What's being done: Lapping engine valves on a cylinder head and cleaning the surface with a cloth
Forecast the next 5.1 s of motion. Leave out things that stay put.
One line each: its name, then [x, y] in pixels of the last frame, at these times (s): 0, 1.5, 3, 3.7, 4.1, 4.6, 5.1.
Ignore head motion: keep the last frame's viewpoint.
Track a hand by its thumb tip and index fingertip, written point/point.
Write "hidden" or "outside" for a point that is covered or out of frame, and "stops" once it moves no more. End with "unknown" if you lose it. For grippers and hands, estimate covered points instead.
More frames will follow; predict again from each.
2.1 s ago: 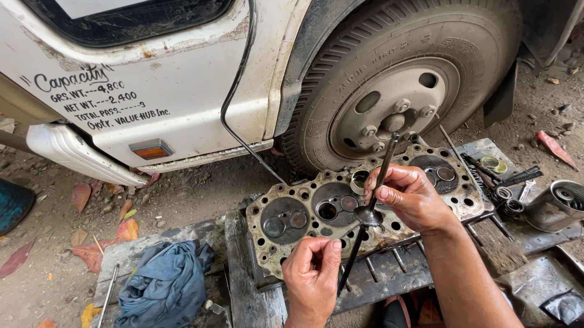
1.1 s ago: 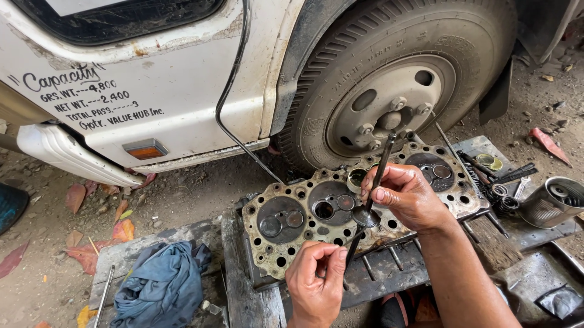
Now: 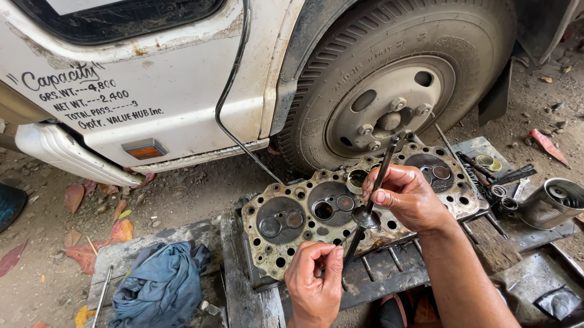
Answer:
engine valve on black lapping stick: [366, 217] [371, 217] [324, 142] [333, 163] [336, 166] [326, 160] [333, 179]
thin applicator stick: [348, 239] hidden [362, 167] [364, 166] [362, 165] [357, 165] [353, 165]
left hand: [341, 250]/[334, 253] [311, 220]/[315, 228] [319, 114]/[313, 130] [339, 155]/[331, 167] [340, 166]/[338, 173] [332, 156]/[322, 174] [334, 179]/[329, 191]
right hand: [375, 198]/[371, 185] [374, 196]/[376, 183] [383, 142]/[382, 164] [386, 146]/[385, 168] [381, 149]/[380, 170] [373, 153]/[373, 175] [362, 157]/[366, 179]

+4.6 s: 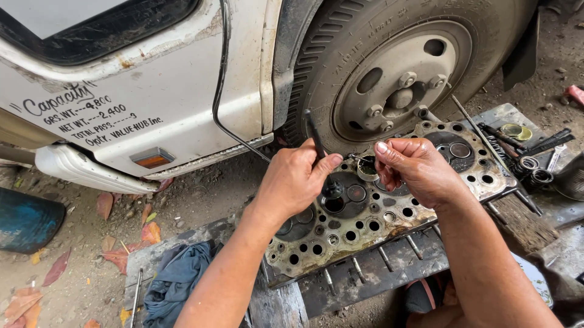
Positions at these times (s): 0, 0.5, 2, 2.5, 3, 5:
engine valve on black lapping stick: [323, 160] [334, 178] stops
blue cloth rag: [178, 281] [178, 281] [178, 281] [178, 281] [204, 265] [137, 276]
left hand: [331, 154]/[324, 173] [338, 176]/[334, 189] [329, 178]/[330, 171] [256, 149]/[269, 117] [195, 262]/[183, 248] [103, 266]/[101, 250]
right hand: [379, 145]/[381, 167] [367, 150]/[373, 173] [336, 191]/[339, 179] [390, 113]/[342, 94] [248, 214]/[221, 173] [192, 261]/[195, 257]

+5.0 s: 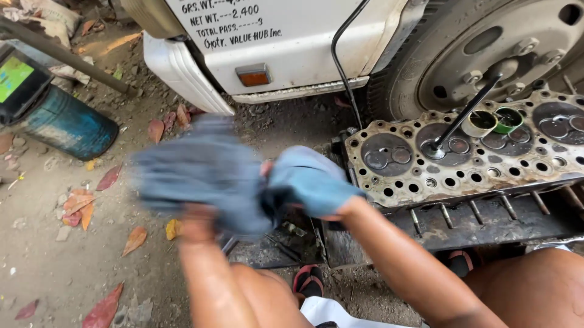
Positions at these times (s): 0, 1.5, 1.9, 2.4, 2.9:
engine valve on black lapping stick: [459, 121] [459, 121] [459, 121] [462, 102] [464, 98]
blue cloth rag: [233, 182] [264, 214] stops
left hand: [199, 167]/[191, 156] [246, 152]/[246, 154] [444, 86]/[421, 58] [473, 69]/[467, 44] [477, 61]/[467, 30]
right hand: [284, 181]/[279, 182] [404, 97]/[317, 99] [506, 45]/[442, 45] [474, 63]/[453, 44] [490, 60]/[457, 42]

